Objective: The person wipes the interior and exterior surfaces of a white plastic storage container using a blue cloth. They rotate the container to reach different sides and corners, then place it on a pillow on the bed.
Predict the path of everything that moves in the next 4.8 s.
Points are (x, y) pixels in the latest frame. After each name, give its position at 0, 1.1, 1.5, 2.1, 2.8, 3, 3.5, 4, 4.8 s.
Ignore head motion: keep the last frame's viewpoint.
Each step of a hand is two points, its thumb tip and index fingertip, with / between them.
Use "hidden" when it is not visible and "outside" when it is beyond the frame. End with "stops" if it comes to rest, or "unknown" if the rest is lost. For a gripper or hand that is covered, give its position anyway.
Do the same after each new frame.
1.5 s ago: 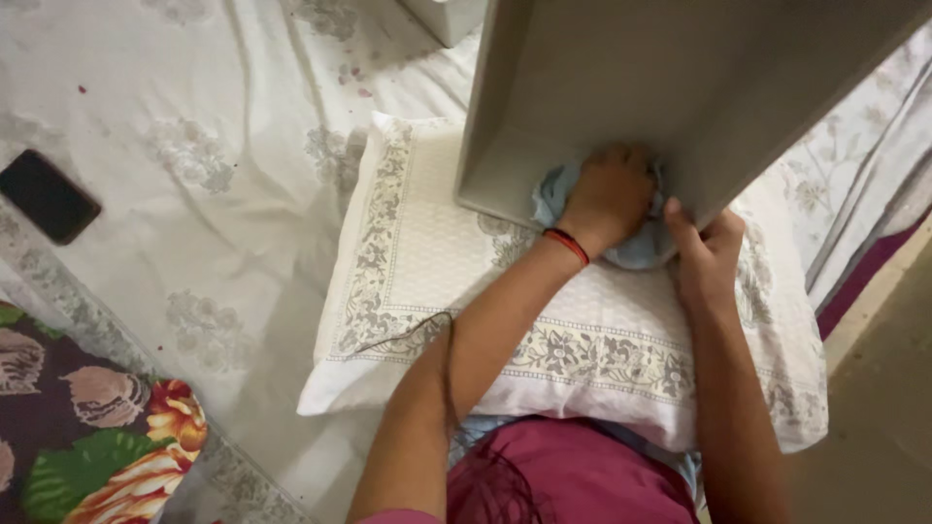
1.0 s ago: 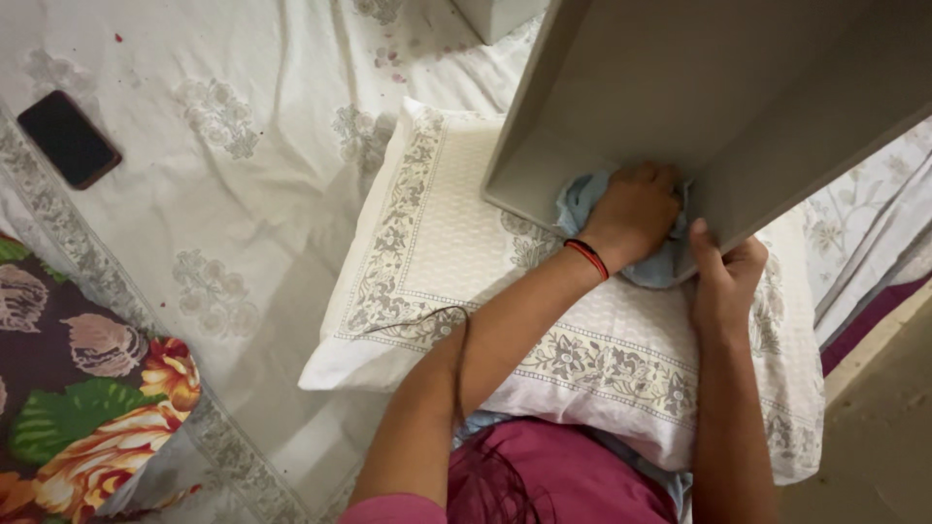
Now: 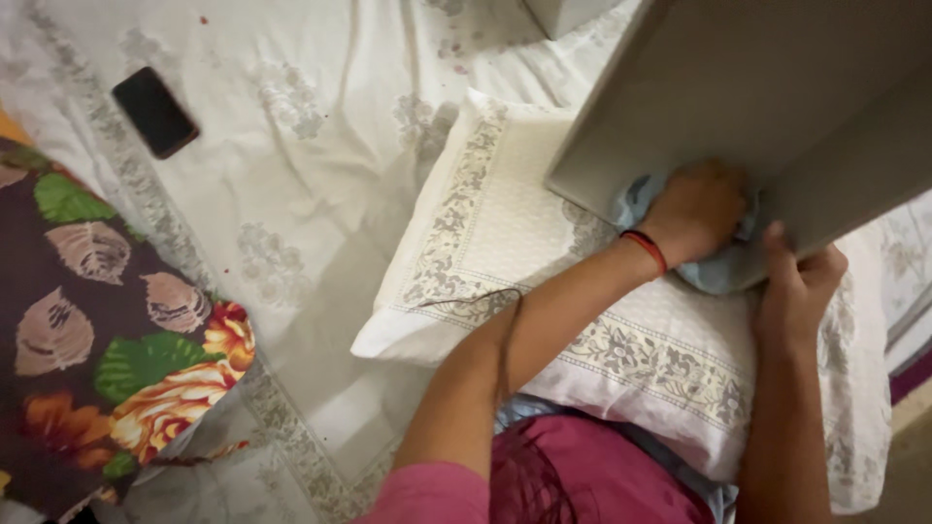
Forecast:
large white plastic container: (757, 102) (772, 88) (811, 61) (871, 22) (693, 156) (675, 139) (691, 128) (674, 138) (664, 149)
blue cloth: (684, 229) (657, 248) (657, 257) (634, 235) (530, 182) (540, 210) (699, 256) (517, 215) (509, 249)
left hand: (733, 215)/(735, 205) (720, 245)/(720, 233) (718, 263)/(717, 252) (696, 241)/(701, 227) (578, 168)/(564, 132) (602, 190)/(577, 160) (766, 253)/(764, 231) (564, 174)/(558, 162) (519, 236)/(495, 228)
right hand: (775, 227)/(770, 254) (758, 232)/(752, 245) outside outside (805, 267)/(837, 246) (789, 259)/(812, 238) (811, 238)/(837, 219) (793, 242)/(814, 219) (788, 241)/(811, 219)

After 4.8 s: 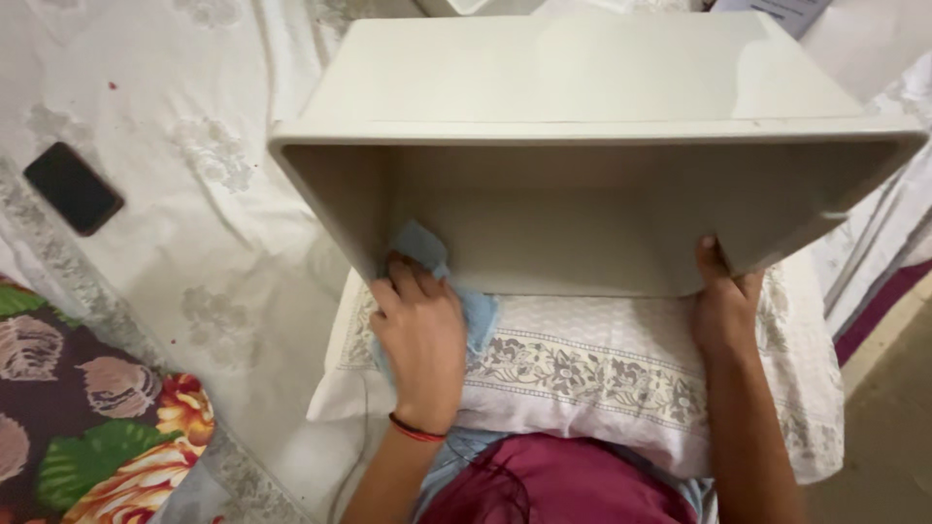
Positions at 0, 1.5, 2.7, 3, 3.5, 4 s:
large white plastic container: (575, 167) (580, 132) (581, 132) (566, 130) (570, 134) (569, 141)
blue cloth: (434, 298) (531, 267) (630, 235) (614, 295) (630, 253) (627, 240)
left hand: (440, 285)/(417, 279) (538, 230)/(536, 203) (660, 208)/(667, 196) (659, 261)/(668, 248) (654, 225)/(660, 220) (655, 203)/(654, 198)

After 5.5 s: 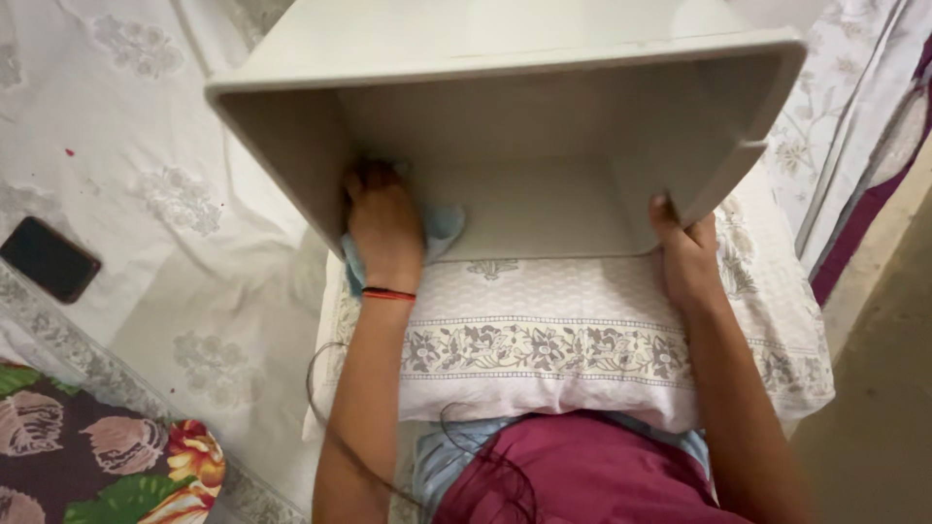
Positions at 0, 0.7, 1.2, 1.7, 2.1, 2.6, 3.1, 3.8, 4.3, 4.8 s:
large white plastic container: (502, 116) (505, 128) (512, 125) (517, 114) (518, 118) (509, 127) (501, 120) (487, 130) (481, 112) (483, 107)
blue cloth: (400, 236) (399, 264) (467, 241) (583, 236) (575, 272) (428, 255) (428, 226) (427, 219) (488, 201) (491, 210)
left hand: (394, 184)/(388, 170) (405, 219)/(386, 199) (487, 186)/(475, 168) (625, 199)/(620, 186) (624, 259)/(623, 241) (455, 208)/(439, 178) (462, 262)/(455, 224) (461, 180)/(459, 168) (519, 171)/(511, 176) (519, 171)/(516, 177)
right hand: (658, 200)/(658, 187) (653, 209)/(647, 196) (654, 209)/(648, 203) (661, 203)/(660, 182) (656, 208)/(655, 184) (653, 211)/(652, 192) (649, 198)/(644, 186) (647, 177)/(639, 179) (640, 162)/(640, 161) (638, 155)/(642, 154)

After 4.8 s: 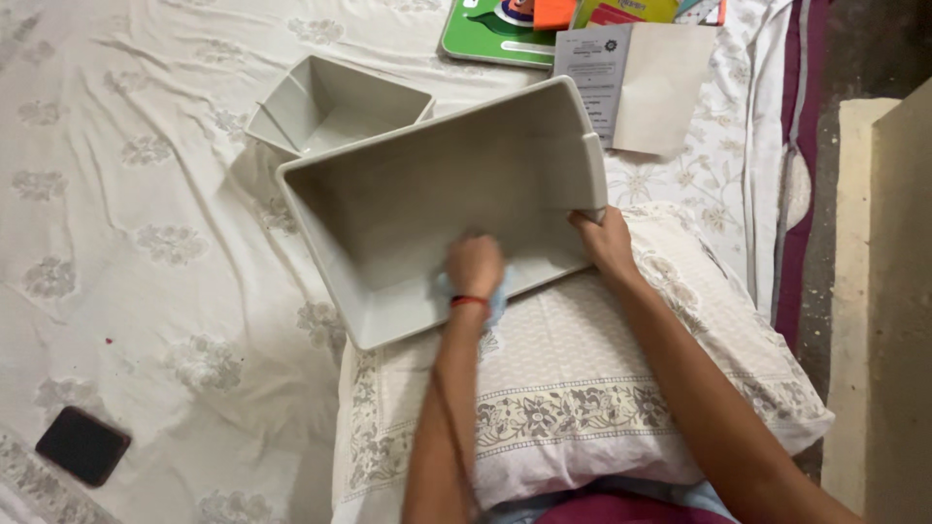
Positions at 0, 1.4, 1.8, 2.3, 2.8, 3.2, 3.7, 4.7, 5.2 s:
blue cloth: (473, 285) (423, 278) (450, 286) (469, 270) (430, 297) (532, 256) (403, 304) (395, 299) (510, 252)
left hand: (489, 249)/(489, 256) (437, 255)/(440, 249) (476, 248)/(470, 245) (499, 251)/(500, 249) (465, 269)/(456, 265) (566, 250)/(565, 245) (431, 269)/(420, 265) (410, 265)/(404, 263) (544, 228)/(534, 223)

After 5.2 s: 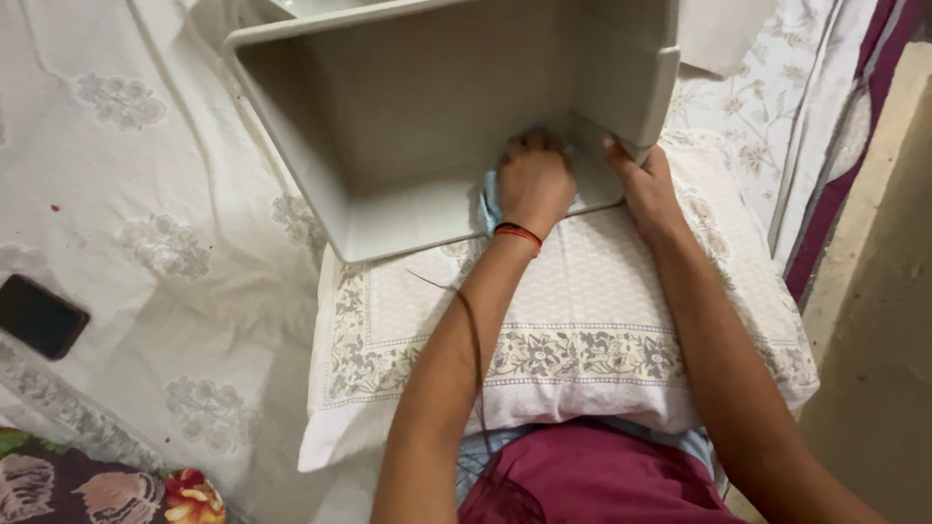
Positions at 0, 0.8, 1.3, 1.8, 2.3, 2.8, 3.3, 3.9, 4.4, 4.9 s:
large white plastic container: (459, 102) (453, 117) (447, 114) (448, 115) (450, 114) (455, 120) (463, 130) (478, 141) (478, 141) (464, 147)
blue cloth: (521, 183) (424, 219) (497, 191) (392, 214) (524, 181) (527, 183) (524, 181) (518, 182) (422, 222) (493, 197)
left hand: (566, 158)/(554, 151) (463, 186)/(454, 180) (536, 169)/(528, 164) (421, 182)/(415, 173) (572, 164)/(560, 159) (562, 167)/(549, 161) (554, 167)/(546, 159) (547, 162)/(537, 163) (457, 186)/(443, 182) (525, 176)/(515, 172)
right hand: (611, 144)/(601, 149) (604, 149)/(600, 161) (603, 147)/(599, 164) (603, 147)/(599, 158) (595, 148)/(586, 149) (593, 154)/(587, 154) (586, 159)/(585, 152) (588, 160)/(593, 153) (585, 161)/(592, 154) (578, 164)/(583, 161)

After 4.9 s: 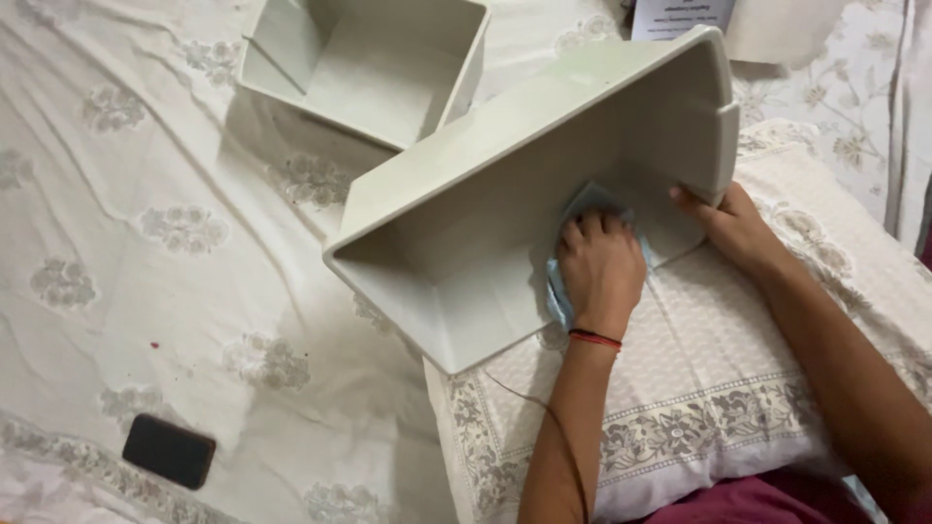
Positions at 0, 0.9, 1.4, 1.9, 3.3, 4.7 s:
large white plastic container: (539, 196) (522, 196) (511, 191) (520, 179) (529, 187) (521, 186)
blue cloth: (594, 255) (589, 246) (594, 242) (600, 246) (617, 233) (498, 284)
left hand: (627, 228)/(612, 223) (630, 224)/(612, 211) (639, 221)/(625, 203) (646, 226)/(632, 210) (650, 221)/(640, 209) (527, 255)/(514, 244)
right hand: (677, 195)/(676, 186) (677, 197)/(676, 195) (691, 202)/(690, 204) (707, 203)/(707, 207) (709, 205)/(699, 199) (695, 202)/(691, 197)

